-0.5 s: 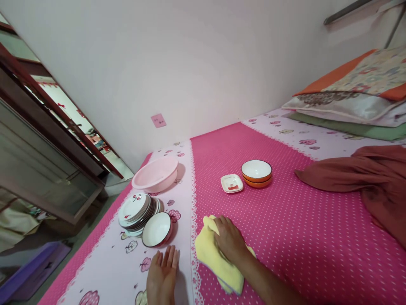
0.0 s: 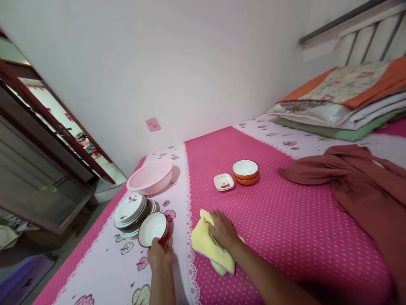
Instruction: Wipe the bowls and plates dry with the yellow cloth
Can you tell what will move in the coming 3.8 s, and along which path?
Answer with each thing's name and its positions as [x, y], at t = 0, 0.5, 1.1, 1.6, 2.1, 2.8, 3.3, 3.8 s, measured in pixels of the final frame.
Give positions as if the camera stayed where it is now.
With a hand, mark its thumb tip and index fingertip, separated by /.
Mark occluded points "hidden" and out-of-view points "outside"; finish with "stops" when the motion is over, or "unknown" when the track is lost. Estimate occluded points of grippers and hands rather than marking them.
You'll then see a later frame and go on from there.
yellow cloth: [209, 243] [212, 241] [212, 225] [218, 213] [221, 208] [226, 209] [197, 214] [208, 214]
red floral bowl with white inside: [167, 217] [178, 214] [181, 215] [188, 216] [190, 216] [193, 218] hidden hidden
right hand: [212, 223]/[209, 219] [212, 221]/[210, 216] [215, 202]/[216, 195] [211, 227]/[210, 215] [213, 230]/[208, 223] [228, 196]/[227, 200] [204, 211]/[198, 212] [202, 218]/[198, 218]

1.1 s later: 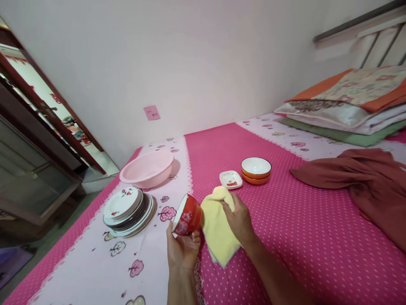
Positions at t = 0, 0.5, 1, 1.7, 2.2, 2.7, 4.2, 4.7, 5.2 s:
yellow cloth: [219, 227] [225, 213] [228, 208] [236, 210] [206, 215] [217, 215] hidden hidden hidden
red floral bowl with white inside: [187, 215] [194, 216] [196, 216] [200, 219] hidden hidden [221, 221] [226, 227] [222, 224]
left hand: [175, 220]/[184, 219] [183, 219]/[197, 217] [184, 217]/[199, 218] [193, 222]/[192, 217] unknown
right hand: [224, 201]/[224, 193] [217, 228]/[215, 215] [219, 233]/[213, 224] [241, 195]/[237, 200] [216, 212]/[206, 213] [211, 220]/[204, 218] unknown

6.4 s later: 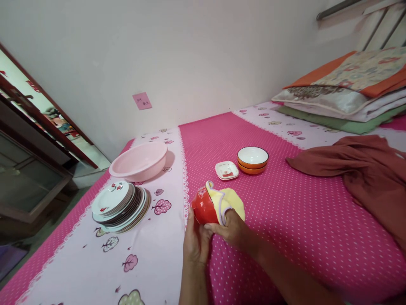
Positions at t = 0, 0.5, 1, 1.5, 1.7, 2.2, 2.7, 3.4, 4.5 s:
yellow cloth: [228, 204] [223, 203] [226, 205] [224, 201] [224, 203] [224, 203] [220, 203] [215, 208] [222, 229]
left hand: [194, 205]/[202, 198] [196, 208]/[200, 199] [199, 206]/[201, 196] [201, 207]/[206, 200] [196, 204]/[205, 197] [203, 209]/[204, 200] [196, 204]/[206, 199] [198, 206]/[197, 197] [227, 228]/[219, 207]
right hand: [204, 226]/[201, 211] [206, 231]/[200, 207] [206, 231]/[202, 212] [209, 229]/[203, 210] [209, 233]/[204, 218] [209, 227]/[207, 213] [212, 224]/[208, 226] [213, 213]/[216, 221] [228, 219]/[209, 208]

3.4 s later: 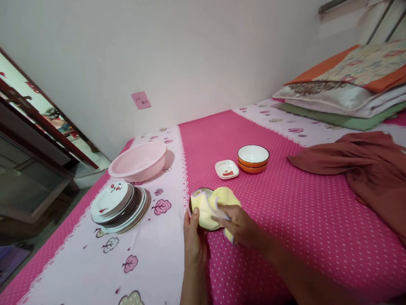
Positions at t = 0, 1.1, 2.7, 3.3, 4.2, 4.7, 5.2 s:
yellow cloth: [214, 208] [222, 230] [217, 232] [225, 234] [224, 235] [214, 243] [229, 227]
red floral bowl with white inside: [202, 205] hidden [200, 206] [202, 214] [201, 213] [199, 208] [206, 210]
left hand: [197, 207]/[197, 197] [227, 228]/[218, 207] [196, 215]/[182, 200] [203, 223]/[199, 203] [200, 220]/[196, 203] [191, 215]/[184, 204] [204, 216]/[199, 202]
right hand: [213, 214]/[216, 221] [229, 220]/[208, 208] [209, 208]/[202, 202] [214, 210]/[209, 203] [212, 210]/[208, 201] [207, 214]/[201, 208] [223, 203]/[218, 194]

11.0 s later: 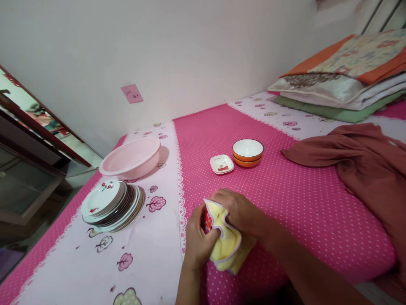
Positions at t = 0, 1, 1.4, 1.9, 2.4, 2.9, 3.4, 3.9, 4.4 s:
yellow cloth: [226, 239] [225, 228] [213, 233] [228, 237] [210, 241] [227, 238] [208, 236] [218, 224] [209, 224]
red floral bowl with white inside: [208, 221] [199, 206] [193, 202] [201, 215] [191, 203] [199, 208] [187, 198] [194, 201] [186, 199]
left hand: [215, 229]/[213, 203] [197, 208]/[191, 199] [189, 206]/[185, 199] [208, 218]/[203, 200] [187, 209]/[181, 200] [205, 210]/[201, 197] [179, 206]/[181, 199] [199, 213]/[194, 200] [195, 212]/[186, 203]
right hand: [218, 209]/[214, 212] [215, 196]/[210, 188] [210, 202]/[207, 194] [219, 208]/[207, 194] [206, 210]/[200, 200] [220, 202]/[211, 188] [203, 209]/[197, 212] [216, 196]/[215, 190] [205, 204]/[203, 209]

